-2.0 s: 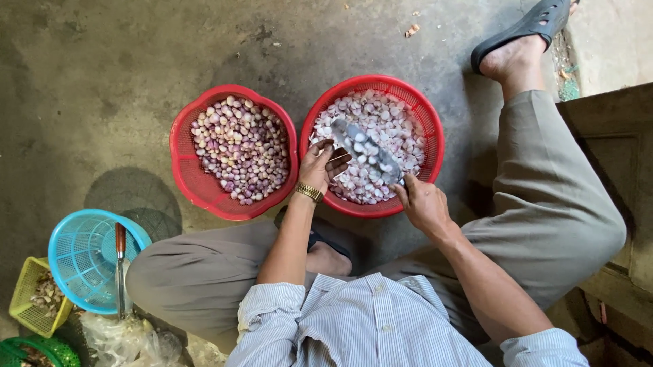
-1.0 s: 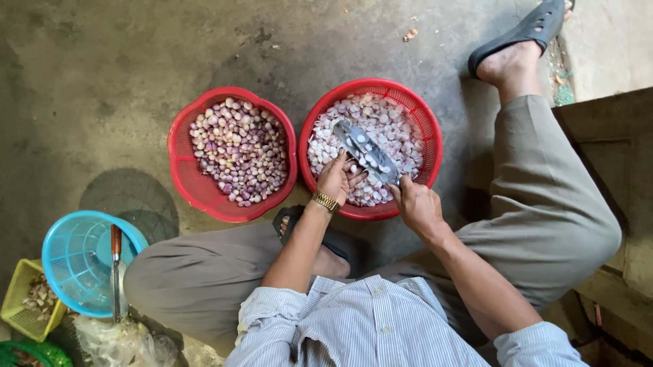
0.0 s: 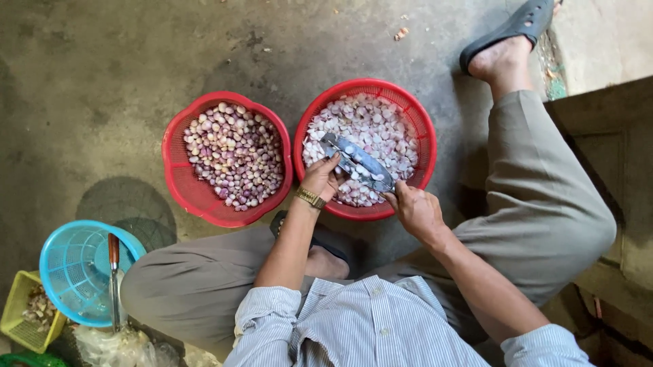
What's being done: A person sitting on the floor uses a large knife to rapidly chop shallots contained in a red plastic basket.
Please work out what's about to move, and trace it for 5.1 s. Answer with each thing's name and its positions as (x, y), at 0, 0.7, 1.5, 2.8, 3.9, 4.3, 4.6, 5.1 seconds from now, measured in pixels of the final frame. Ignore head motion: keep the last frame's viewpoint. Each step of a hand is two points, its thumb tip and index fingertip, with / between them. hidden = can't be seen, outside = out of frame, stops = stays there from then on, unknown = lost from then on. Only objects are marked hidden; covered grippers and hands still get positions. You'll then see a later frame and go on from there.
left hand: (338, 154)/(334, 157) (341, 147)/(339, 165) (334, 155)/(337, 154) (347, 155)/(345, 161) (301, 143)/(303, 138) (321, 146)/(332, 154) (323, 144)/(333, 152) (331, 151)/(335, 165)

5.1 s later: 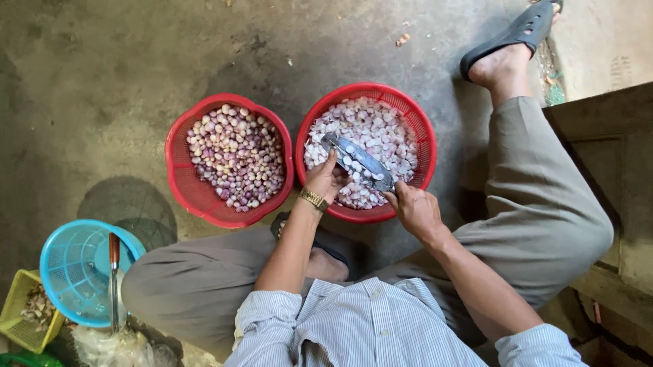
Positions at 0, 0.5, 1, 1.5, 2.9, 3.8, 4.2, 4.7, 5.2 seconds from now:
large knife: (360, 162) (362, 161) (370, 155) (366, 155) (360, 165) (361, 164) (361, 164) (370, 156) (370, 153)
left hand: (334, 150)/(338, 163) (341, 150)/(339, 164) (257, 184)/(252, 185) (297, 141)/(297, 139) (336, 147)/(344, 155) (336, 145)/(336, 170) (338, 144)/(341, 154) (270, 168)/(267, 163) (269, 147)/(271, 158)

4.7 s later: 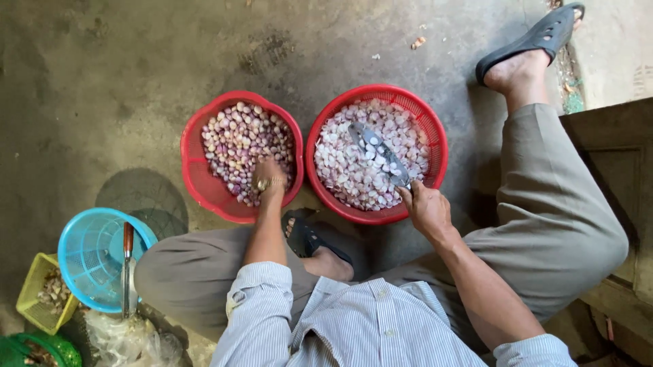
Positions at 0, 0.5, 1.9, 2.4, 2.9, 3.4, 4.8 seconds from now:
large knife: (381, 155) (381, 151) (369, 163) (372, 158) (371, 159) (378, 152) (377, 152)
left hand: (281, 163)/(279, 158) (281, 142)/(283, 153) (337, 143)/(351, 148) (352, 148)/(352, 160) (353, 147)/(353, 157) (282, 183)/(279, 188) (357, 155)/(359, 160)

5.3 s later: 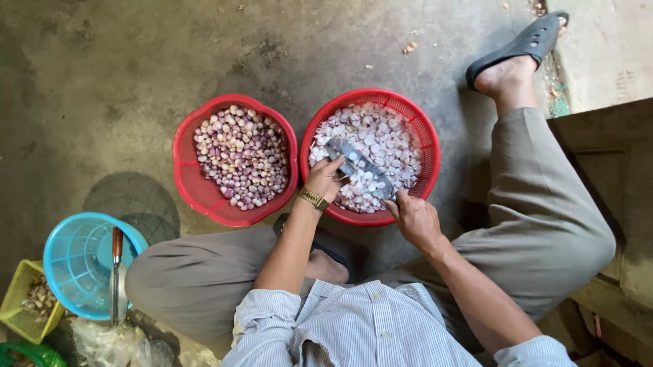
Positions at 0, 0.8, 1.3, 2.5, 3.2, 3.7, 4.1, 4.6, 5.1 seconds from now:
large knife: (362, 169) (364, 164) (377, 152) (367, 161) (352, 169) (354, 167) (358, 169) (369, 154) (366, 159)
left hand: (334, 156)/(335, 166) (342, 156)/(344, 168) (293, 152)/(301, 146) (277, 186)/(277, 192) (325, 154)/(325, 148) (333, 157)/(334, 152) (325, 148)/(335, 156) (340, 155)/(350, 165) (342, 156)/(346, 172)
right hand: (388, 202)/(403, 204) (388, 198)/(404, 200) (403, 188)/(413, 178) (395, 195)/(403, 187) (382, 202)/(393, 198) (382, 200)/(393, 200) (386, 197)/(399, 200) stops

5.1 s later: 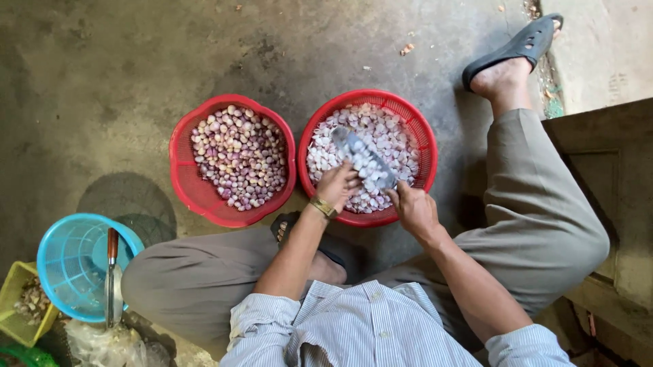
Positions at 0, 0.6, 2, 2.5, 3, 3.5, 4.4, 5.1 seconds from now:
large knife: (365, 159) (361, 163) (367, 153) (353, 170) (360, 157) (366, 157) stops
left hand: (341, 155)/(345, 171) (342, 156)/(346, 173) (314, 144)/(314, 155) (325, 155)/(328, 154) (333, 156)/(344, 156) (336, 156)/(349, 167) (350, 156)/(352, 170) (348, 165)/(351, 168)

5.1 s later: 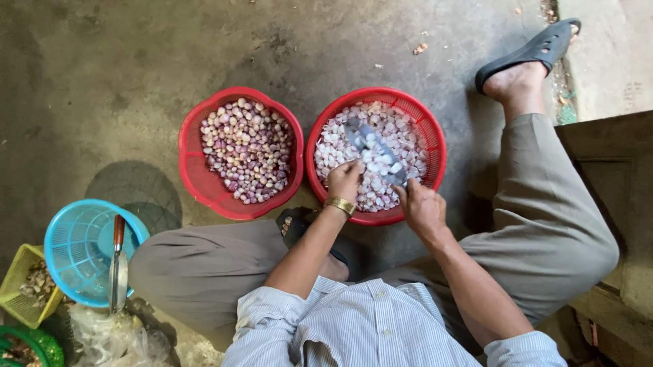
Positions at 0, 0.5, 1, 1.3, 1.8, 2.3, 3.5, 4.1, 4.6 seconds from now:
large knife: (377, 152) (375, 151) (373, 150) (362, 152) (369, 152) (369, 160) (380, 149) (371, 158) (360, 163)
left hand: (355, 160)/(359, 163) (278, 172)/(277, 170) (285, 137)/(286, 135) (327, 143)/(331, 139) (346, 151)/(355, 158) (347, 146)/(349, 155) (267, 175)/(254, 162) (272, 173)/(266, 163) (321, 138)/(331, 139)

